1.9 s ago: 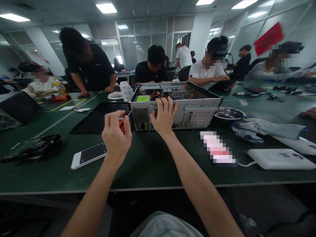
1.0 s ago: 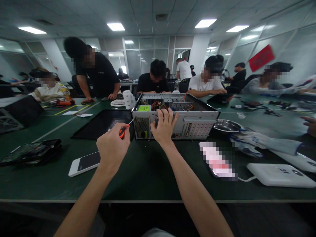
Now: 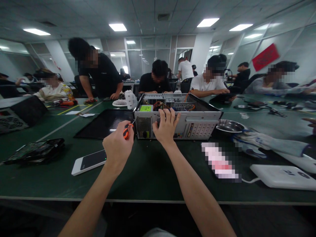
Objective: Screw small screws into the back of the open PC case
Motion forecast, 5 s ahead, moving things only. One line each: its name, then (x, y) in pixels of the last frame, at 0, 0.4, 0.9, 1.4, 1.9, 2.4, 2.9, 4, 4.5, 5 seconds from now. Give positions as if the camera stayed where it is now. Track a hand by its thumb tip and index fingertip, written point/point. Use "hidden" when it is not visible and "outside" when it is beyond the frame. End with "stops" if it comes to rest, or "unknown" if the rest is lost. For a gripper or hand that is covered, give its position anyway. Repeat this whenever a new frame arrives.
left hand: (130, 127)/(128, 122) (131, 128)/(129, 126) (130, 127)/(129, 121) (130, 128)/(131, 127) (129, 130)/(133, 131) (131, 126)/(125, 119) (127, 129)/(128, 122) (129, 131)/(131, 121) (132, 130)/(130, 128) (133, 135)/(133, 132)

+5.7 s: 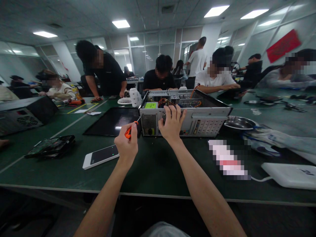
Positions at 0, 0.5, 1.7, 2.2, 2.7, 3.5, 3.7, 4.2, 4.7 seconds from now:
orange and black screwdriver: (131, 130) (134, 130) (133, 131) (133, 130) (135, 122) (134, 128) (134, 128) (137, 124) (135, 130)
left hand: (134, 124)/(134, 125) (140, 128)/(139, 124) (137, 130)/(136, 127) (135, 127)/(135, 127) (133, 123)/(135, 119) (137, 130)/(135, 123) (137, 133)/(137, 122) (139, 132)/(141, 127) (140, 130)/(136, 125)

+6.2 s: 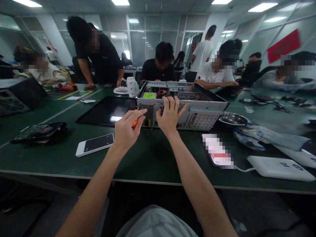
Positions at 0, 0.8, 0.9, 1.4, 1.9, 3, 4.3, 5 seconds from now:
orange and black screwdriver: (136, 122) (128, 115) (132, 120) (128, 116) (129, 116) (133, 115) hidden (129, 120)
left hand: (143, 117)/(146, 111) (136, 116)/(135, 110) (138, 120)/(134, 113) (131, 114)/(129, 115) (132, 120)/(128, 108) (134, 120)/(138, 118) (132, 123)/(139, 112) (130, 124)/(133, 111)

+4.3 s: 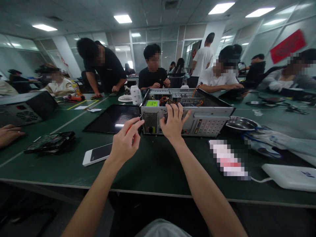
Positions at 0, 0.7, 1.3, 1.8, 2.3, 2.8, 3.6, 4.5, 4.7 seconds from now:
orange and black screwdriver: hidden (133, 128) (129, 124) (132, 122) (136, 125) (135, 121) (130, 127) (139, 129) (137, 125)
left hand: (136, 131)/(143, 120) (134, 132)/(137, 119) (134, 129)/(138, 118) (134, 125)/(132, 119) (137, 130)/(137, 116) (137, 125)/(138, 120) (136, 123)/(134, 119) (142, 131)/(142, 121) (140, 128)/(139, 115)

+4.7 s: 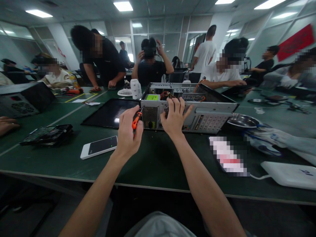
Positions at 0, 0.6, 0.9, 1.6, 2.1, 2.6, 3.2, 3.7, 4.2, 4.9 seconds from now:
orange and black screwdriver: (137, 119) (132, 120) (131, 120) (133, 121) (135, 135) (150, 144) (152, 142) (152, 142) (152, 142) (147, 137)
small metal screw: hidden hidden hidden hidden hidden hidden hidden (152, 133) (153, 126) (163, 136)
left hand: (140, 122)/(139, 108) (136, 120)/(135, 115) (132, 122)/(134, 118) (134, 125)/(138, 122) (136, 134)/(138, 128) (146, 147)/(151, 145) (151, 138)/(152, 138) (151, 132)/(153, 133) (150, 126)/(152, 124) (145, 138)/(146, 137)
right hand: (166, 112)/(167, 100) (166, 114)/(167, 100) (167, 113)/(167, 100) (166, 113)/(167, 100) (165, 113)/(167, 100) (166, 113)/(167, 100) (166, 113)/(167, 100) (167, 112)/(166, 101) (152, 127)/(152, 127) (162, 137)/(163, 136)

